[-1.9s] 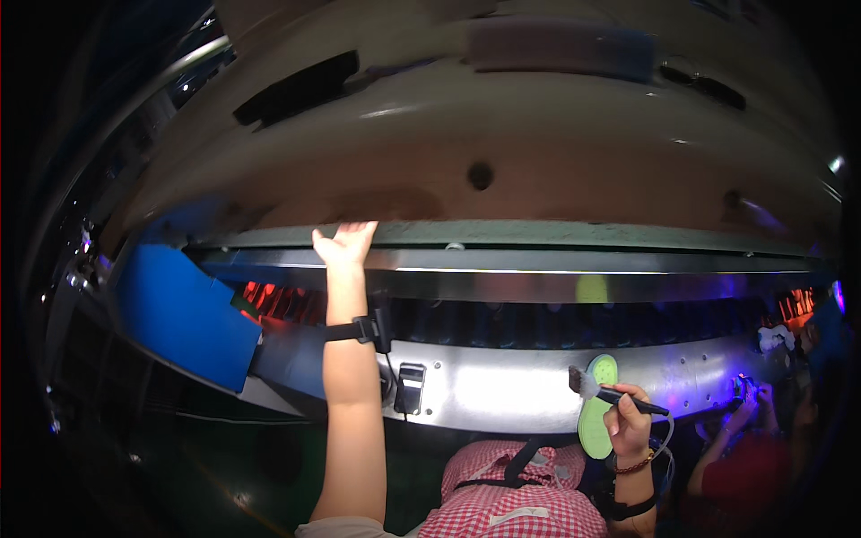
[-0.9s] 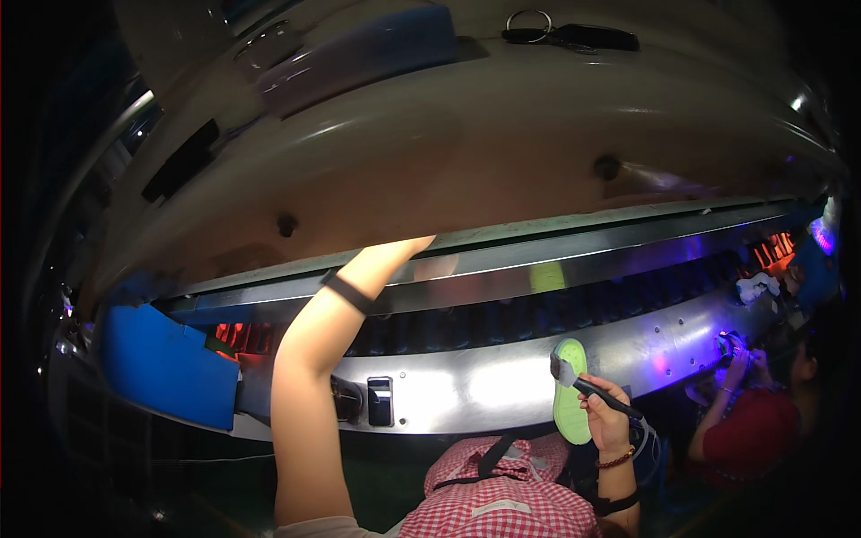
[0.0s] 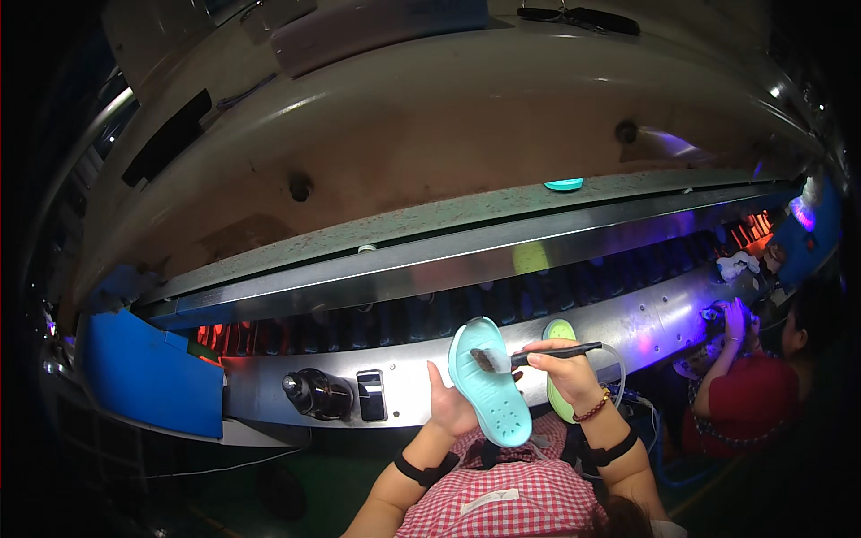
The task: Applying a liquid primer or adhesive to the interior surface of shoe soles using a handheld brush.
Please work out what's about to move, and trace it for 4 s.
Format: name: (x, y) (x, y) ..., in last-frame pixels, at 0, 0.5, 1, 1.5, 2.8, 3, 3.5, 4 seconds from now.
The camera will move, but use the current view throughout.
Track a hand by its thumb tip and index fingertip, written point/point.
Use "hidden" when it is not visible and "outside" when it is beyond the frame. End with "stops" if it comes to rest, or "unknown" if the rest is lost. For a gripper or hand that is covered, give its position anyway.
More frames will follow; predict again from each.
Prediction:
black-handled brush with feed tube: (535, 356) (513, 407) (530, 400) (538, 426) (544, 422) (541, 420) (560, 388) (542, 377)
light turquoise shoe sole: (488, 381) (467, 365) (482, 385) (443, 367) (520, 367) (521, 380) (507, 378) (485, 383)
left hand: (424, 363)/(494, 350) (420, 353)/(473, 338) (430, 357)/(483, 342) (374, 362)/(452, 330) (480, 368)/(502, 372) (491, 373)/(510, 374) (459, 369)/(486, 374) (428, 346)/(497, 339)
right hand: (534, 360)/(526, 348) (504, 408)/(500, 396) (513, 406)/(506, 393) (524, 431)/(516, 420) (532, 434)/(518, 425) (538, 429)/(523, 419) (555, 406)/(545, 393) (528, 390)/(525, 376)

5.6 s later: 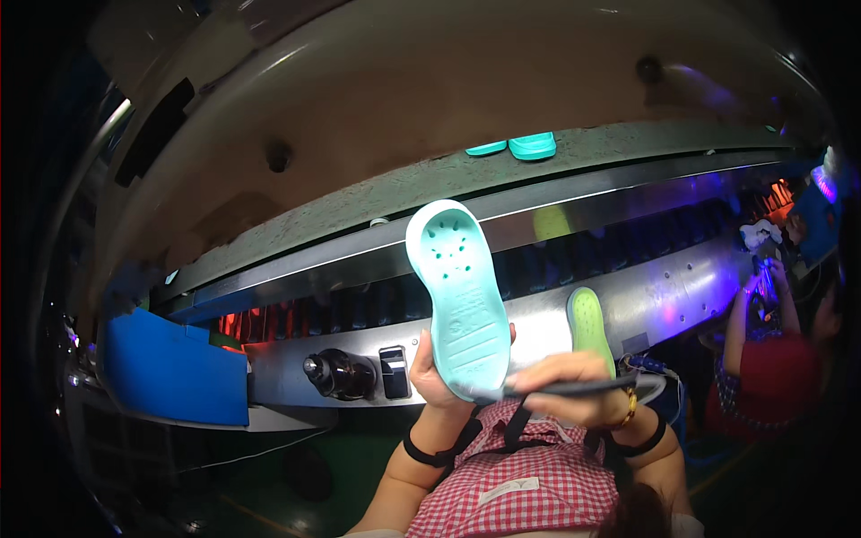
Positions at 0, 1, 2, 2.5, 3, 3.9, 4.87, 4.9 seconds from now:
black-handled brush with feed tube: (549, 389) (559, 411) (557, 356) (568, 338) (576, 355) (598, 324) (559, 328) (558, 326)
light turquoise shoe sole: (460, 299) (528, 339) (530, 334) (512, 324) (498, 330) hidden hidden hidden
light turquoise shoe sole: (456, 141) (456, 141) (456, 141) hidden hidden hidden (508, 349) (511, 350)
left hand: (416, 329)/(465, 292) (492, 325)/(520, 320) (495, 325)/(523, 319) (490, 326)/(511, 312) (468, 331)/(486, 315) (428, 170)/(413, 156) (448, 333)/(514, 317) (452, 333)/(518, 318)
right hand: (531, 397)/(525, 380) (550, 413)/(536, 409) (552, 370)/(539, 359) (556, 340)/(551, 328) (585, 355)/(570, 347) (599, 331)/(592, 315) (553, 335)/(547, 322) (552, 333)/(546, 320)

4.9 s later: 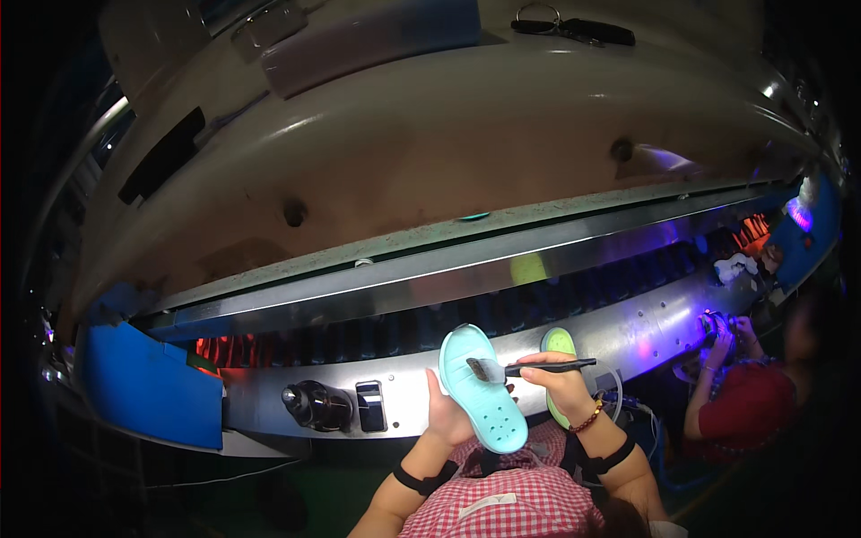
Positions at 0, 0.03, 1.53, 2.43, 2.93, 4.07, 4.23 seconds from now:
black-handled brush with feed tube: (531, 367) (530, 366) (519, 401) (546, 421) (533, 389) (551, 411) (557, 419)
light turquoise shoe sole: (482, 387) (484, 389) (495, 379) (438, 361) (459, 337) (493, 400) (483, 396)
left hand: (424, 371)/(488, 357) (428, 371)/(492, 359) (425, 357)/(483, 347) (365, 355)/(442, 324) (411, 365)/(471, 334) (451, 392)/(480, 386) (441, 399)/(468, 382)
right hand: (526, 374)/(520, 362) (525, 372)/(519, 360) (511, 409)/(503, 394) (533, 430)/(524, 418) (534, 401)/(524, 388) (549, 429)/(536, 420) (551, 427)/(537, 418)

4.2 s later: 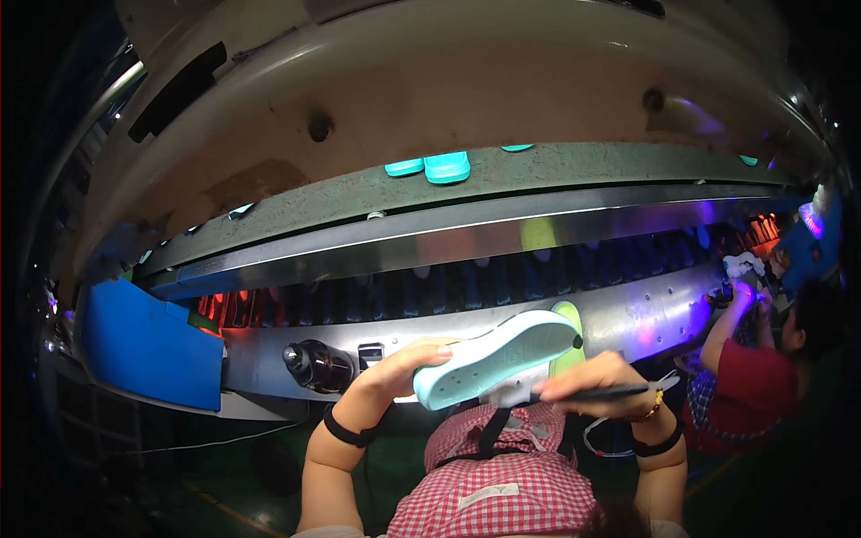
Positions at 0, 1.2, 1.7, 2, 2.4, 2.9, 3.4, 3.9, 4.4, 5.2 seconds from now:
black-handled brush with feed tube: (565, 394) (551, 397) (535, 370) (530, 387) (538, 379) (542, 395) (558, 404) (579, 387) (529, 356) (531, 315)
light turquoise shoe sole: (496, 359) (453, 344) (467, 303) (455, 296) (460, 288) (497, 303) (511, 357) (497, 354) (510, 342) (491, 326)
left hand: (448, 364)/(476, 349) (389, 325)/(464, 302) (414, 328)/(470, 299) (415, 322)/(461, 291) (413, 315)/(455, 286) (442, 311)/(479, 296) (493, 341)/(511, 342) (480, 339)/(499, 337) (478, 332)/(500, 332) (472, 327)/(483, 315)
right hand: (558, 402)/(545, 391) (518, 417)/(509, 400) (529, 380)/(519, 365) (519, 400)/(514, 382) (522, 399)/(512, 382) (529, 417)/(519, 402) (558, 403)/(533, 402) (571, 386)/(553, 383) (514, 368)/(506, 360) (509, 320)/(509, 325)

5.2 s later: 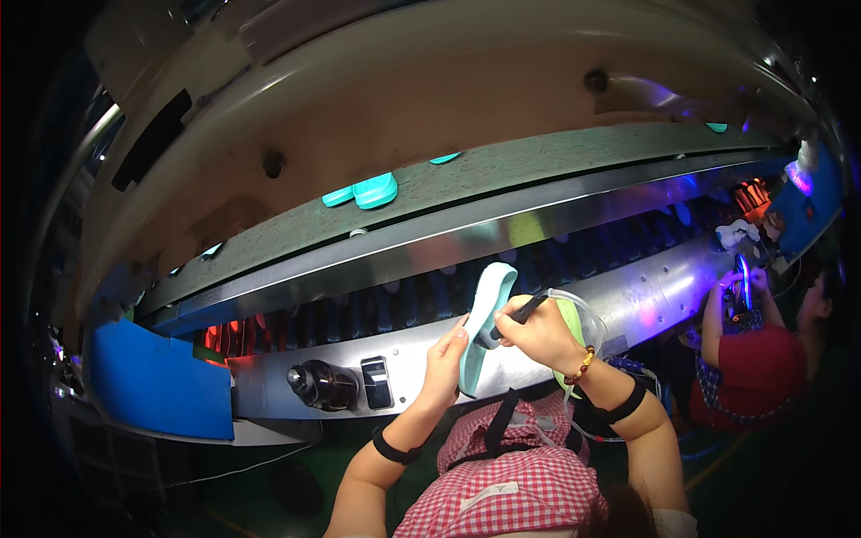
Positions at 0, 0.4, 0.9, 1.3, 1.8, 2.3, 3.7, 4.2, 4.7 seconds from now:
black-handled brush with feed tube: (522, 312) (532, 301) (505, 350) (543, 332) (528, 363) (524, 376) (523, 354) (537, 334) (506, 375)
left hand: (466, 330)/(476, 317) (461, 333)/(477, 322) (467, 335)/(486, 332) (448, 338)/(476, 333) (457, 336)/(485, 327) (457, 336)/(483, 329) (451, 332)/(476, 329) (451, 339)/(479, 337) (441, 338)/(478, 330)
right hand: (500, 319)/(501, 325) (523, 298)/(518, 295) (499, 352)/(499, 331) (554, 323)/(531, 328) (525, 353)/(515, 354) (517, 367)/(512, 363) (517, 347)/(509, 342) (555, 319)/(540, 326) (522, 397)/(506, 388)

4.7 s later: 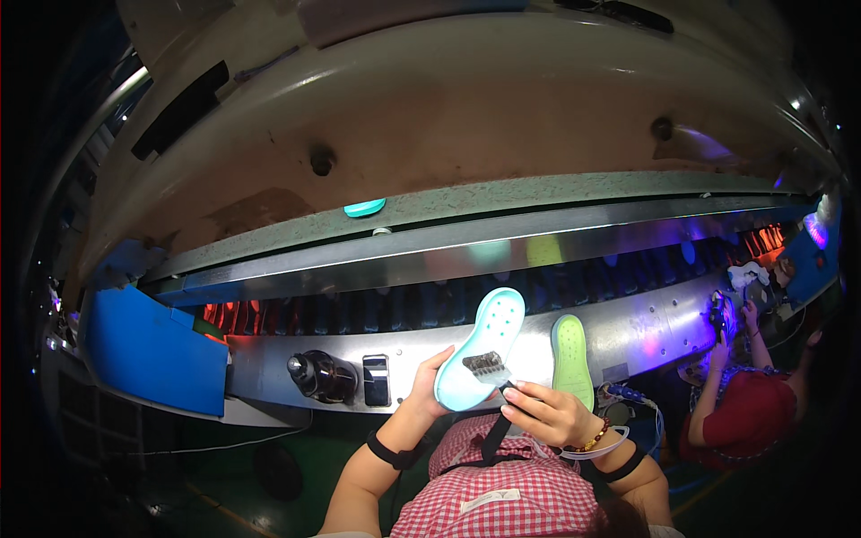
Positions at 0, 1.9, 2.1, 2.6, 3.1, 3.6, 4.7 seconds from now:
black-handled brush with feed tube: (511, 393) (603, 371) (604, 366) (600, 340) (573, 345) (533, 338) (533, 351)
teal shoe sole with yellow edge: hidden hidden hidden (417, 217) (446, 356) (496, 366) (485, 358)
left hand: (449, 347)/(486, 343) (364, 216)/(347, 202) (406, 210)/(393, 197) (389, 233)/(381, 219) (417, 347)/(459, 337) (446, 344)/(510, 339) (434, 330)/(490, 323)
right hand: (523, 415)/(510, 406) (615, 368)/(604, 359) (613, 364)/(602, 354) (592, 344)/(591, 329) (565, 351)/(559, 336) (528, 342)/(523, 330) (518, 372)/(510, 357)

